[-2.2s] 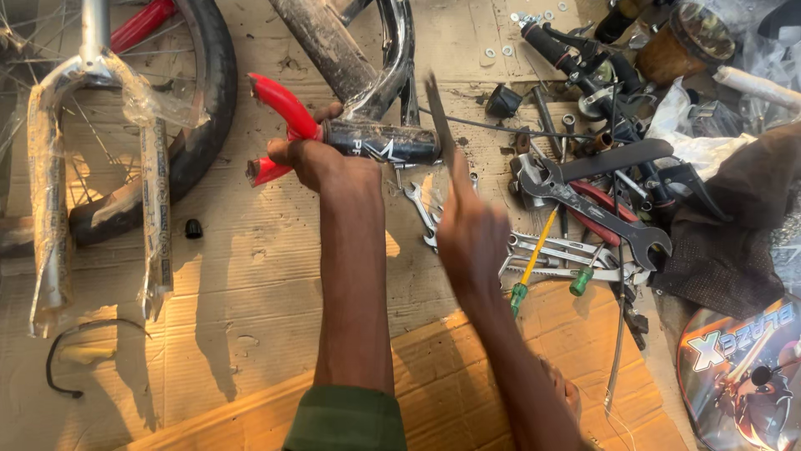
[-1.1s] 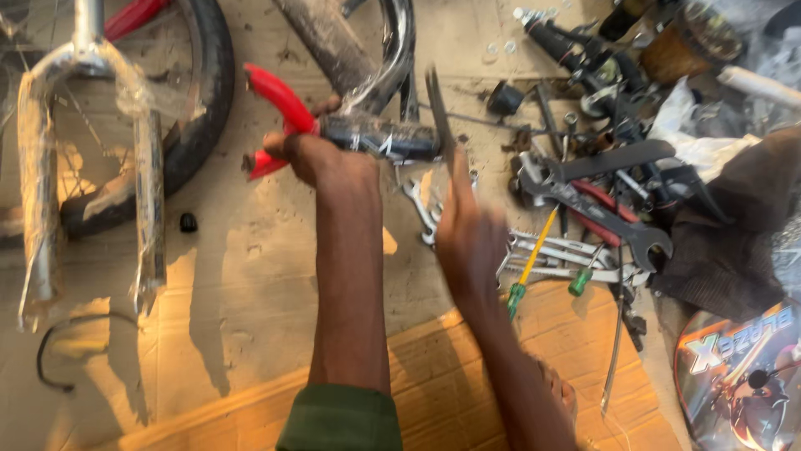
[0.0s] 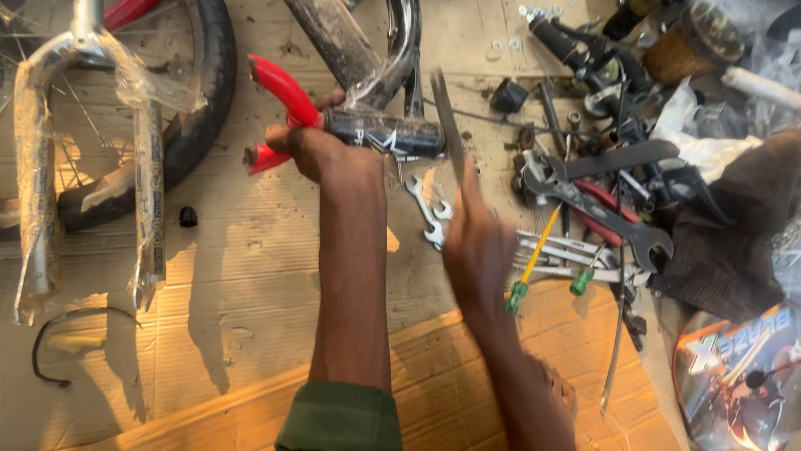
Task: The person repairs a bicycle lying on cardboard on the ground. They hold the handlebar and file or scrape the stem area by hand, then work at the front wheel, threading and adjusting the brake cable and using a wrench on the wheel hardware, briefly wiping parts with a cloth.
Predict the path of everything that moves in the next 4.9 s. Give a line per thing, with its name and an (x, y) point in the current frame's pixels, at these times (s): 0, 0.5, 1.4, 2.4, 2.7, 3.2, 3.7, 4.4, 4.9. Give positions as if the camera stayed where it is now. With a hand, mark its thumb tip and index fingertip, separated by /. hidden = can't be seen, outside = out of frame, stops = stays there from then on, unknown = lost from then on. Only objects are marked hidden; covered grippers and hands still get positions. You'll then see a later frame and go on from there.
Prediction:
flat metal file: (449, 128) (439, 100) (450, 136) (441, 102) (444, 120) (441, 102) (448, 129) (445, 126) (447, 133)
right hand: (459, 188)/(467, 148) (451, 172)/(461, 130) (471, 194)/(469, 157) (454, 187)/(462, 142) (453, 194)/(463, 153) (449, 182)/(461, 138) (451, 203)/(462, 157) stops

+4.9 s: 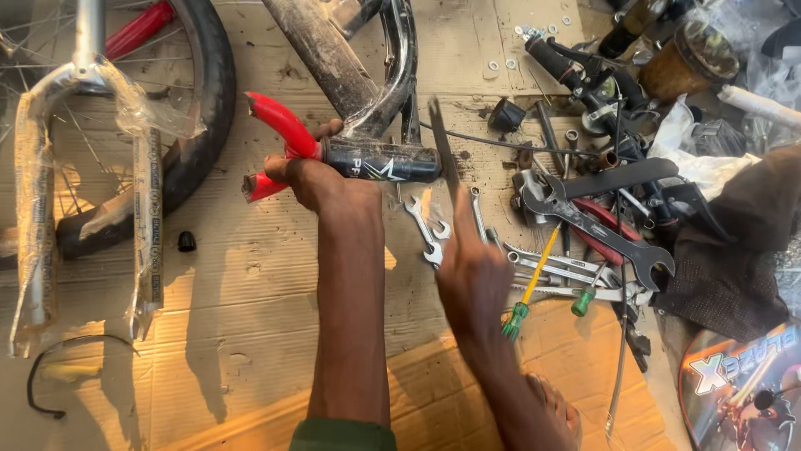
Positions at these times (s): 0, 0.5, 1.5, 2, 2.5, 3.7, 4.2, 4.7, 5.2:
flat metal file: (446, 153) (441, 127) (441, 133) (440, 134) (447, 179) (449, 169) (497, 134) (516, 122) (544, 200)
bicycle frame with broken red fork: (352, 90) (352, 92) (352, 89) (351, 90) (351, 92) (335, 70) stops
dark brown cloth: (733, 251) (733, 251) (733, 251) (733, 251) (733, 251) (750, 219) outside (738, 313) (671, 218)
left hand: (265, 169)/(320, 130) (263, 172)/(320, 135) (266, 171)/(324, 133) (267, 169)/(322, 130) (267, 168)/(323, 130) (450, 155)/(478, 161) (504, 135)/(537, 134) (529, 117)/(567, 111) (495, 215)/(503, 216)
right hand: (450, 221)/(460, 178) (451, 215)/(461, 170) (451, 209)/(460, 167) (453, 207)/(461, 166) (455, 231)/(464, 190) (711, 213)/(734, 213) outside (764, 220)/(774, 241) (683, 198)/(672, 169)

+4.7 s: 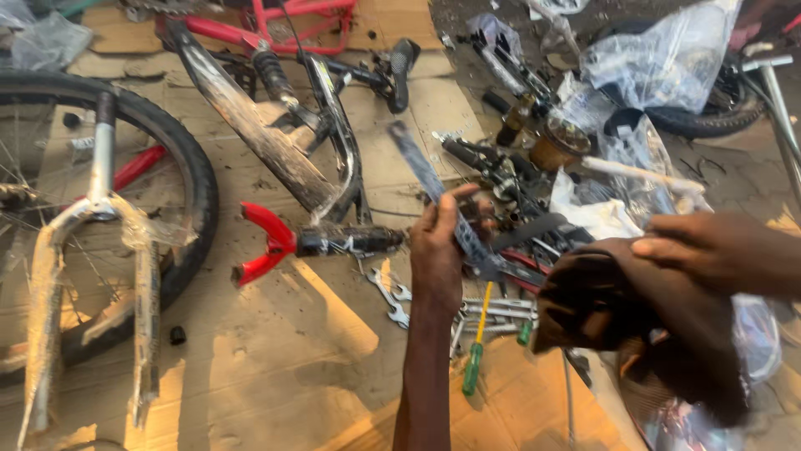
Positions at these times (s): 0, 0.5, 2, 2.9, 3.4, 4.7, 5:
flat metal file: (441, 200) (478, 256) (383, 231) (364, 226) hidden (393, 244) (386, 231)
bicycle frame with broken red fork: (304, 184) (304, 184) (298, 190) (274, 191) (296, 182) (307, 183) (308, 193)
dark brown cloth: (638, 319) (566, 254) (385, 335) (388, 339) (390, 342) (409, 357) (403, 346)
left hand: (448, 196)/(474, 189) (443, 273)/(449, 274) (283, 221)/(259, 237) (279, 212)/(259, 225) (284, 225)/(267, 234) (285, 187)/(230, 186) (293, 220)/(280, 242)
right hand: (632, 246)/(647, 261) (573, 238)/(562, 219) (400, 292)/(401, 249) (380, 283)/(381, 246) (388, 287)/(394, 287) (412, 294)/(411, 252) (405, 277)/(406, 241)

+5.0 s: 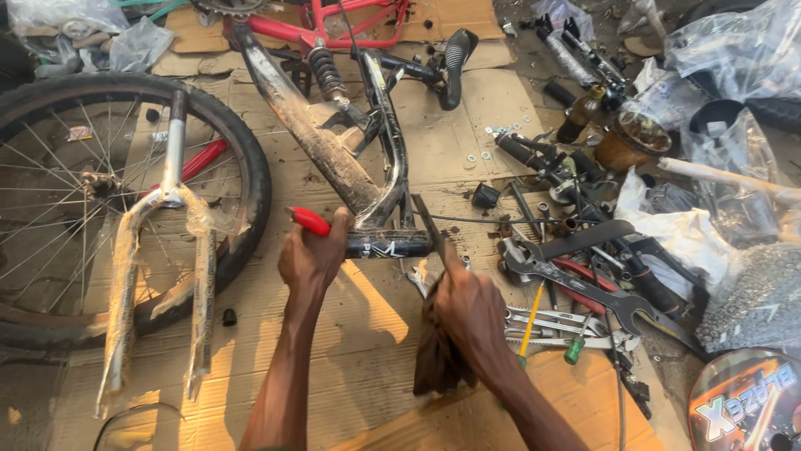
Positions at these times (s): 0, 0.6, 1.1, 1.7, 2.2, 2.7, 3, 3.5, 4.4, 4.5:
flat metal file: (431, 229) (436, 244) (437, 264) (473, 298) (465, 301) (465, 301) (465, 301) (465, 301) (465, 301) hidden
bicycle frame with broken red fork: (355, 188) (358, 195) (362, 207) (359, 181) (322, 133) (327, 145) stops
dark brown cloth: (439, 351) (430, 364) (421, 369) (448, 399) hidden hidden hidden hidden hidden hidden
silver fork wrapped in plastic: (169, 197) (169, 197) (169, 197) (169, 197) (169, 197) (171, 198) (175, 199) (31, 450) outside outside
spoked bicycle wheel with black tyre: (105, 188) (105, 188) (105, 188) (105, 188) (105, 188) (105, 188) (105, 188) (105, 188) (194, 201) (199, 202)
left hand: (340, 214)/(327, 234) (338, 231)/(326, 239) (346, 249)/(335, 261) (351, 221)/(340, 248) (314, 149)/(311, 204) (235, 197)/(224, 205) (234, 271)/(208, 272) outside (123, 333)/(151, 335) (144, 308)/(160, 329)
right hand: (448, 277)/(451, 241) (449, 290)/(453, 261) (448, 308)/(452, 272) (484, 351)/(490, 316) (472, 339)/(479, 310) (477, 264)/(462, 257) (426, 268)/(411, 269) (316, 232)/(315, 234) (355, 262)/(347, 251) (422, 251)/(409, 245)

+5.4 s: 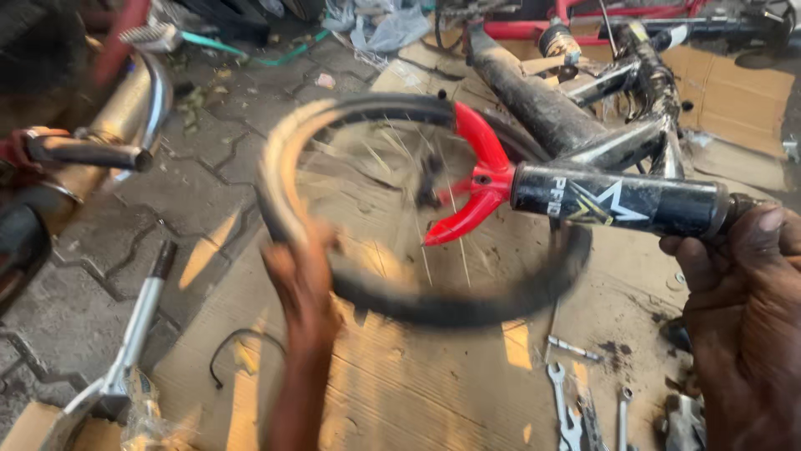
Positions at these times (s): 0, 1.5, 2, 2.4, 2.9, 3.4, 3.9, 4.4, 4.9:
flat metal file: hidden hidden outside outside outside (627, 382) (625, 368) (624, 352) (619, 345)
bicycle frame with broken red fork: (561, 125) (581, 201) (578, 200) (563, 199) (557, 221) (555, 232) (553, 239) stops
spoked bicycle wheel with black tyre: (425, 200) (490, 248) stops
left hand: (326, 228)/(318, 241) (486, 303)/(445, 268) (576, 213)/(533, 207) (577, 245)/(523, 253) (553, 281)/(519, 283) (536, 288)/(526, 281) (542, 282)/(508, 285) (540, 287)/(507, 291) (539, 291)/(509, 299)
right hand: (768, 217)/(719, 222) outside outside outside outside (618, 438)/(635, 400) (610, 429)/(634, 377) (615, 412)/(623, 373) (609, 427)/(625, 382)

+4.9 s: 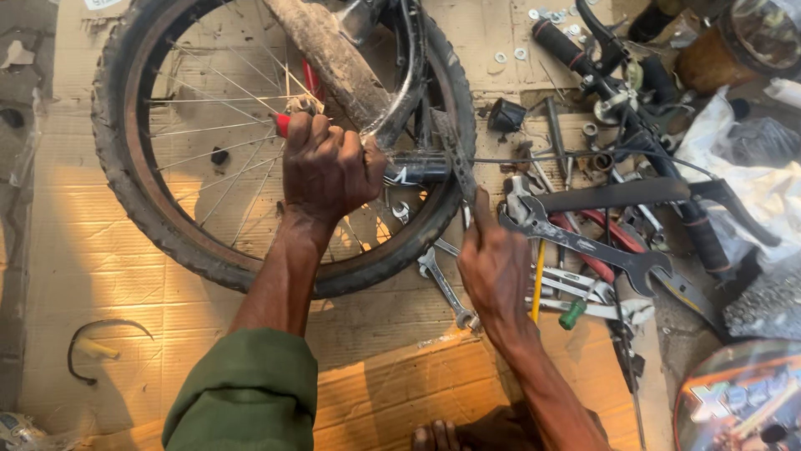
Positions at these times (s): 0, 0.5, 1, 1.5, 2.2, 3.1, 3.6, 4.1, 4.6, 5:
flat metal file: (456, 157) (455, 141) (455, 154) (450, 130) (449, 122) (455, 134) (454, 128) (461, 153) (448, 121) (449, 121)
left hand: (370, 140)/(348, 162) (370, 143)/(347, 163) (368, 146)/(346, 168) (369, 146)/(346, 167) (374, 144)/(355, 140) (372, 143)/(352, 161) (375, 143)/(354, 160) (375, 143)/(355, 161) (377, 143)/(357, 157) (376, 142)/(354, 155)
right hand: (475, 229)/(478, 186) (470, 215)/(467, 169) (469, 211)/(466, 154) (465, 206)/(464, 157) (464, 185)/(463, 141) (475, 206)/(469, 156) (476, 200)/(466, 159) (474, 201)/(467, 147) (471, 197)/(464, 146) (472, 191)/(460, 144)

